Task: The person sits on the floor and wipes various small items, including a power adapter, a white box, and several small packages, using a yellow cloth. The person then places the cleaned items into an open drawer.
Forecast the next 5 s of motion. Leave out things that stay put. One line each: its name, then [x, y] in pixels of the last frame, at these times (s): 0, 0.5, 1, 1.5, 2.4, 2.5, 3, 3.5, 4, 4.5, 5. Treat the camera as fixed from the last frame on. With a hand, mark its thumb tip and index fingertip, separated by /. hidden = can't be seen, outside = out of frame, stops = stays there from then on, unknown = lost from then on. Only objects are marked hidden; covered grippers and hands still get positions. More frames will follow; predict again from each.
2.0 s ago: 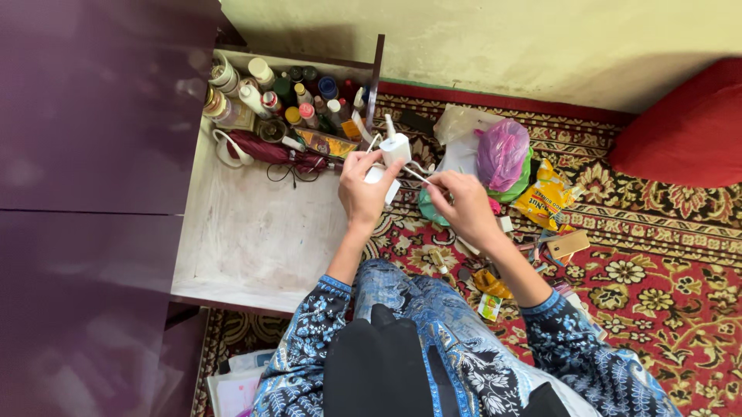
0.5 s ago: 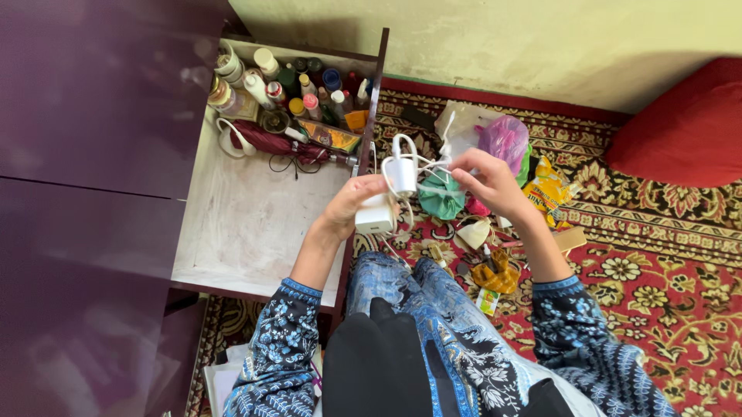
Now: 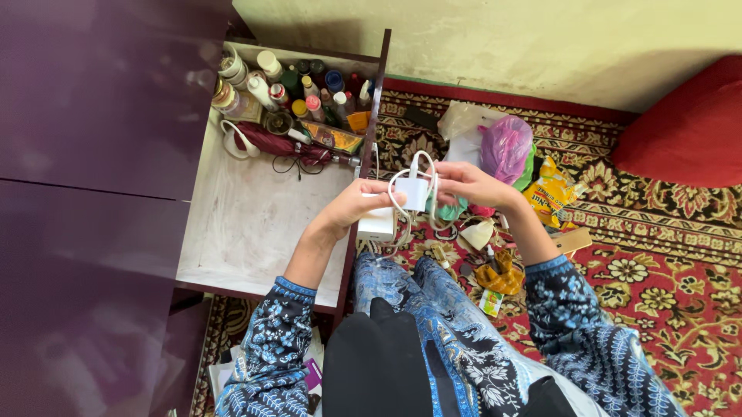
small white charger with cable: [412, 193] [418, 209] [393, 148] [406, 187] [386, 152] [388, 155] [414, 193] [381, 164] [371, 168] [373, 163] [370, 177]
large white charger with cable: [376, 224] [378, 230] [379, 192] [380, 214] [376, 194] [377, 194] [384, 220] [373, 201] [359, 211] [367, 201] [354, 213]
left hand: [398, 200]/[405, 205] [406, 213]/[407, 215] [385, 159]/[391, 157] [405, 203]/[393, 188] [383, 161]/[378, 153] [390, 169]/[374, 159] [403, 205]/[406, 195] [380, 177]/[370, 171] [360, 178]/[369, 182] [374, 176]/[364, 169] [363, 191]/[359, 179]
right hand: [434, 188]/[421, 186] [458, 166]/[452, 166] [438, 210]/[437, 206] [465, 153]/[466, 151] [439, 225]/[451, 221] [440, 225]/[455, 220] [429, 150]/[430, 155] [425, 210]/[429, 205] [448, 181]/[443, 177] [409, 217]/[407, 207] [378, 152]/[368, 159]

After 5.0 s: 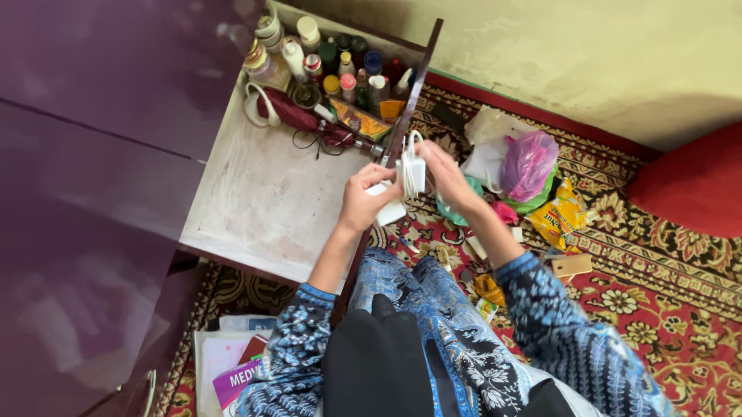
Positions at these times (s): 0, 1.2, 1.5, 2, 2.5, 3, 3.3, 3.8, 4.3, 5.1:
small white charger with cable: [412, 174] [414, 129] [409, 147] [406, 187] [348, 103] [320, 97] stops
large white charger with cable: [388, 207] [387, 222] [404, 236] [385, 219] [361, 203] [355, 208] [348, 201] [336, 121] [346, 112] [350, 124]
left hand: [403, 187]/[399, 173] [395, 193]/[395, 199] [415, 201]/[413, 216] [389, 193]/[394, 196] [348, 175]/[357, 171] [342, 185]/[358, 182] [336, 178]/[352, 174] [312, 114]/[327, 107] [337, 123]/[341, 120] [354, 142]/[339, 122]
right hand: [423, 149]/[410, 154] [419, 122]/[393, 136] [400, 155]/[397, 135] [396, 200]/[396, 189] [340, 109]/[350, 95] [323, 111]/[324, 79] [315, 106]/[316, 104] [344, 141]/[328, 104] [349, 115]/[346, 113] [346, 126]/[346, 93]

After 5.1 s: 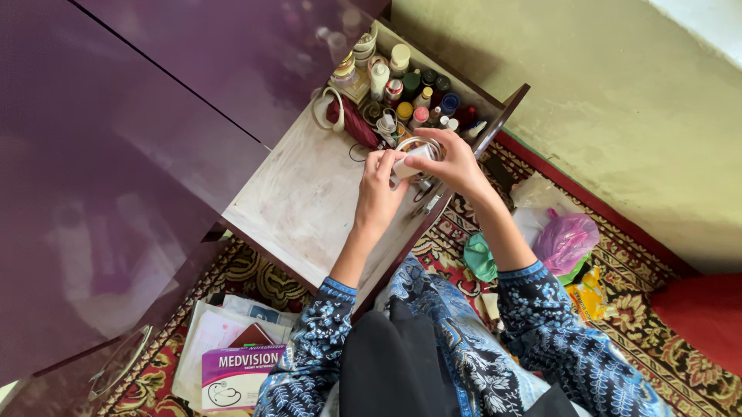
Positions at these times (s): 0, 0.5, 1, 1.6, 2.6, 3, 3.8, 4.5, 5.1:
large white charger with cable: [413, 161] [418, 159] [416, 173] [412, 162] [427, 143] [398, 161] [392, 122] [383, 126] [383, 126]
left hand: [410, 179]/[404, 156] [411, 173]/[405, 149] [406, 183]/[410, 156] [405, 173]/[404, 144] [410, 185]/[404, 164] [390, 154]/[389, 145] [371, 121]/[369, 118] [368, 161]/[373, 162] [383, 146]/[385, 151]
right hand: [409, 163]/[418, 132] [414, 149]/[409, 132] [422, 171]/[403, 145] [422, 144]/[426, 151] [435, 138]/[417, 141] [403, 150]/[396, 156] [386, 117]/[405, 106] [386, 158]/[388, 161] [395, 133]/[396, 131]

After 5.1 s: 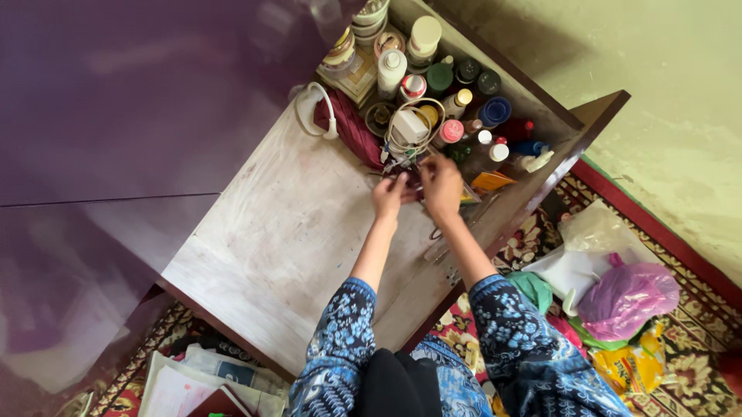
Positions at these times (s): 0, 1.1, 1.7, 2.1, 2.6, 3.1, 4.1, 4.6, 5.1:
small white power adapter: hidden [557, 358] [557, 358] [557, 358] [557, 358] [557, 358] [557, 358] [554, 362] [559, 396]
left hand: [404, 173]/[407, 178] [431, 138]/[422, 142] [460, 193]/[450, 186] [504, 297]/[506, 273] outside outside [561, 411]/[568, 403] [548, 392]/[557, 386] outside/[570, 406]
right hand: [423, 167]/[426, 162] [457, 213]/[461, 205] [471, 220]/[477, 206] [520, 293]/[528, 267] outside outside outside [572, 404]/[580, 387] outside

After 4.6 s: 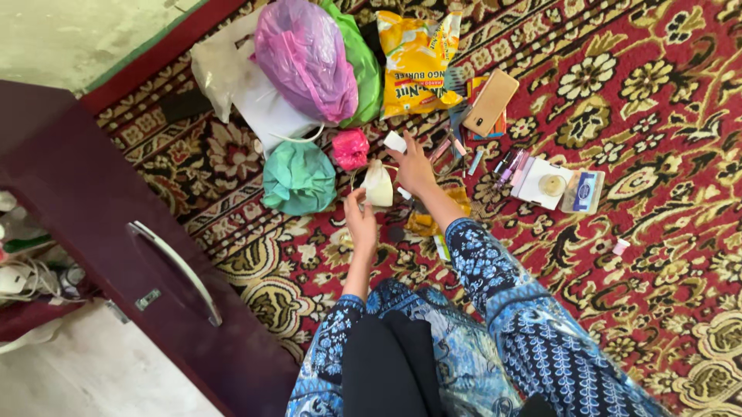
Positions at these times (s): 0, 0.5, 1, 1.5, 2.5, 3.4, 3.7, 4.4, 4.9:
small white power adapter: [395, 141] [399, 175] [337, 221] [191, 347] [37, 367] outside outside hidden hidden
left hand: [368, 204]/[362, 191] [396, 192]/[391, 183] [342, 261]/[327, 238] [173, 415]/[155, 391] outside outside outside/[65, 412] [402, 312]/[400, 291] [461, 259]/[464, 244]
right hand: [404, 169]/[388, 151] [408, 206]/[397, 192] [349, 306]/[345, 273] outside [29, 392]/[30, 373] outside outside [405, 302]/[406, 285] [520, 255]/[527, 241]

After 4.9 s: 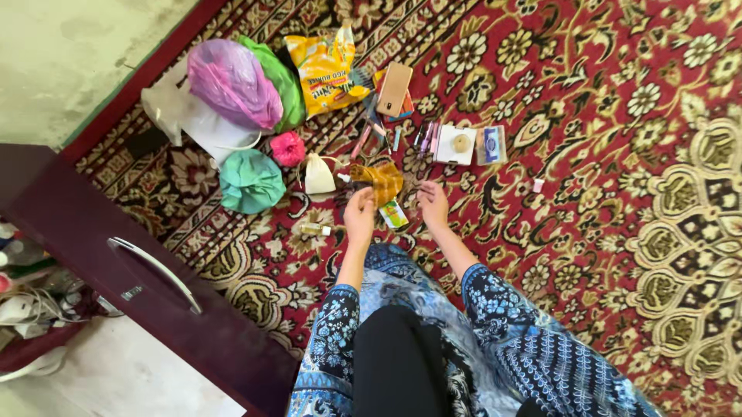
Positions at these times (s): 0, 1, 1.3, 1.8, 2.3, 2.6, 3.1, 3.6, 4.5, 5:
yellow cloth: [380, 182] [403, 192] [431, 192] [440, 184] [418, 205] [414, 211] [405, 195] [411, 169] [421, 222] [427, 207]
white cardboard box: [456, 145] [456, 145] [456, 145] [453, 142] [422, 174] [397, 196] [369, 195] [401, 206] [382, 206] [401, 200]
left hand: [370, 201]/[370, 189] [402, 210]/[401, 200] [411, 215]/[414, 207] [399, 218]/[399, 211] [401, 209]/[399, 202] [386, 210]/[399, 197] [373, 225]/[387, 203] [378, 227]/[395, 213] [370, 230]/[387, 211] [403, 230]/[423, 216]
right hand: [417, 189]/[420, 178] [410, 214]/[415, 212] [451, 185]/[459, 185] [433, 157]/[478, 149] [416, 194]/[438, 185] [410, 231]/[421, 206] [382, 261]/[373, 243] [427, 196]/[414, 189] [457, 252]/[448, 234] [422, 270]/[438, 251]

